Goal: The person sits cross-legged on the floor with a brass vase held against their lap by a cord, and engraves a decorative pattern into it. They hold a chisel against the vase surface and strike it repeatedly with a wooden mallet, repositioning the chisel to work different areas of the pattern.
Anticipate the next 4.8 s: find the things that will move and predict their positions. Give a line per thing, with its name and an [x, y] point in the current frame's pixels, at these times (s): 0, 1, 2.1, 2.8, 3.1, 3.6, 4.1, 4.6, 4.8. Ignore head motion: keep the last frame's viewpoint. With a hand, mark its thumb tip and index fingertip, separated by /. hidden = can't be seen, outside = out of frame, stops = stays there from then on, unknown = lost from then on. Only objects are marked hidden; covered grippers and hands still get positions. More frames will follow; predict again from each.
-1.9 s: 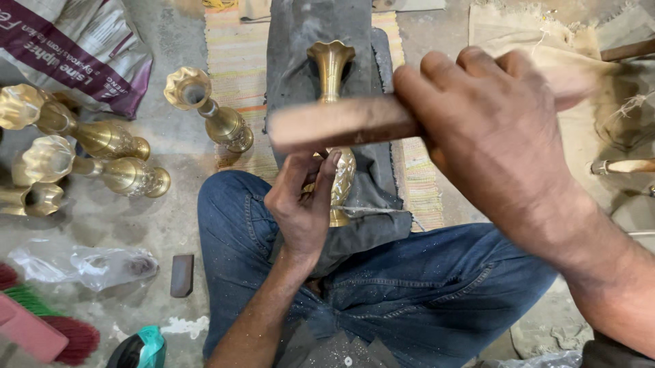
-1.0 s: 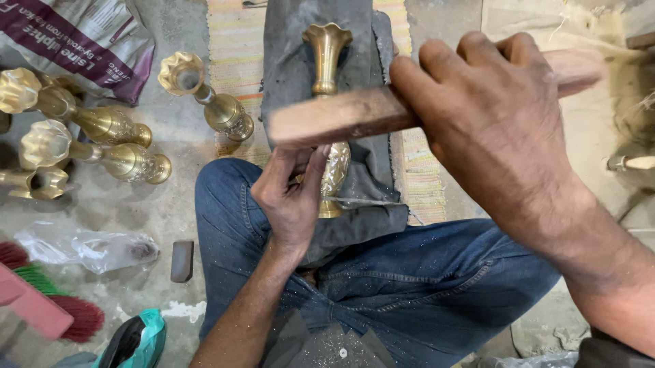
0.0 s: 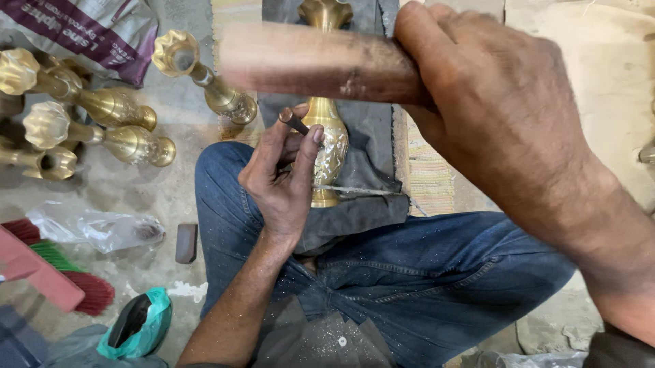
wooden mallet stick: [409, 72] [429, 78] [434, 85] [395, 79] [435, 88] [398, 80] [421, 81] [409, 82] [399, 80]
right hand: [417, 69]/[424, 53] [413, 70]/[419, 51] [398, 84]/[414, 60] [413, 73]/[417, 53] [406, 74]/[408, 57] [397, 87]/[411, 52] [419, 82]/[421, 66] [408, 83]/[412, 59] [417, 85]/[419, 68]

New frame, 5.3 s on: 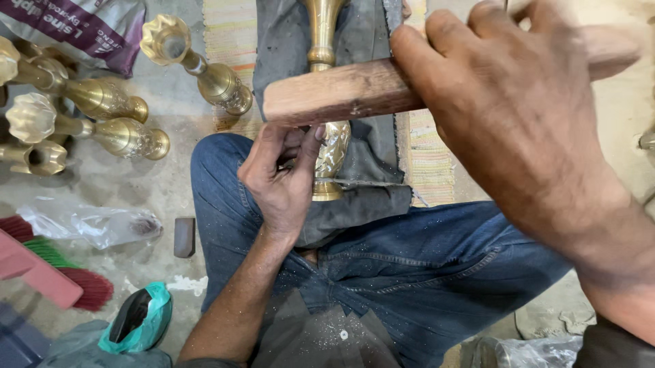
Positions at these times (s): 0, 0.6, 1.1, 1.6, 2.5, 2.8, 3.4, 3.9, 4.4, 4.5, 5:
wooden mallet stick: [445, 78] [409, 70] [397, 71] [443, 83] [406, 11] [413, 34] [451, 10] [448, 28] [440, 47] [431, 37] [433, 31]
small dark metal chisel: [298, 120] [298, 121] [296, 122] [287, 112] [270, 91] [327, 80] [329, 84] [328, 82] [333, 103] [330, 99] [328, 105]
left hand: [316, 130]/[301, 113] [316, 132]/[302, 113] [315, 131]/[301, 113] [319, 134]/[304, 117] [297, 104]/[279, 75] [338, 103]/[320, 72] [342, 109]/[327, 72] [342, 111]/[328, 78] [343, 122]/[333, 90] [343, 123]/[332, 95] [338, 124]/[328, 96]
right hand: [426, 71]/[429, 49] [415, 74]/[421, 51] [421, 69]/[432, 61] [419, 74]/[430, 64] [407, 39]/outside [408, 55]/[417, 17] [435, 27]/outside [434, 55]/[449, 17] [427, 55]/[444, 18] [428, 55]/[445, 24] [422, 52]/[440, 28]

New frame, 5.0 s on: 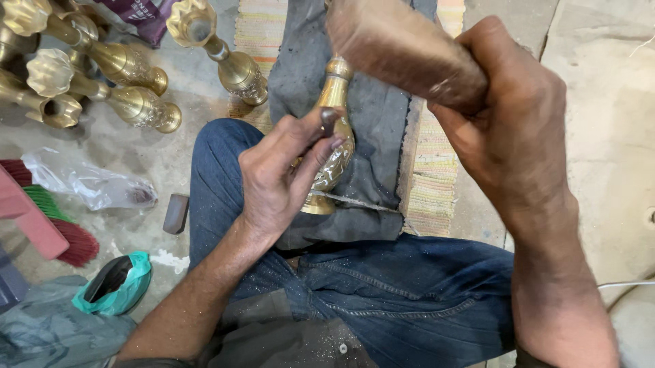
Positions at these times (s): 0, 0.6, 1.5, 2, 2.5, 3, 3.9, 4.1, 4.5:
wooden mallet stick: [445, 72] [433, 82] [431, 105] [432, 102] [424, 98] [429, 112] [445, 54] [481, 55] [458, 53]
small dark metal chisel: [329, 122] [329, 123] [326, 134] [327, 136] [327, 129] [325, 140] [357, 84] [360, 84] [362, 83]
left hand: [336, 142]/[330, 114] [336, 144]/[328, 122] [336, 149]/[331, 119] [335, 152]/[330, 124] [333, 154]/[326, 122] [330, 157]/[325, 129] [359, 115]/[353, 80] stops
right hand: [431, 89]/[453, 71] [437, 98]/[448, 77] [419, 103]/[438, 79] [423, 105]/[443, 84] [422, 108]/[438, 87] [422, 108]/[437, 89] [442, 77]/[466, 56] [433, 70]/[450, 64] [434, 81]/[451, 70]

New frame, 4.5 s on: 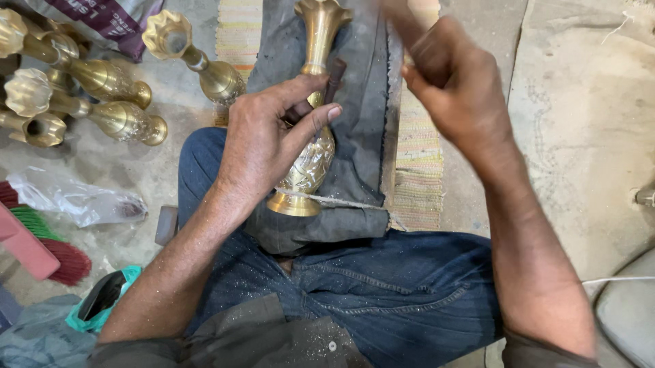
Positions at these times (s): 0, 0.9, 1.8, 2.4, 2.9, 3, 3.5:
wooden mallet stick: [425, 49] [378, 91] [368, 25] [431, 19] [402, 41] [393, 52] [399, 22]
small dark metal chisel: [333, 84] [276, 51] [309, 83] [328, 84] [330, 83] [331, 83] [297, 62]
left hand: [334, 116]/[324, 85] [290, 73]/[289, 46] [309, 113]/[311, 86] [328, 113]/[325, 86] [329, 112]/[326, 91] [330, 113]/[327, 90] [306, 91]/[310, 69]
right hand: [404, 78]/[419, 66] [351, 126]/[374, 102] [359, 67]/[383, 28] [390, 66]/[412, 65] [390, 81]/[411, 67] [388, 79]/[408, 64] [383, 59]/[403, 32]

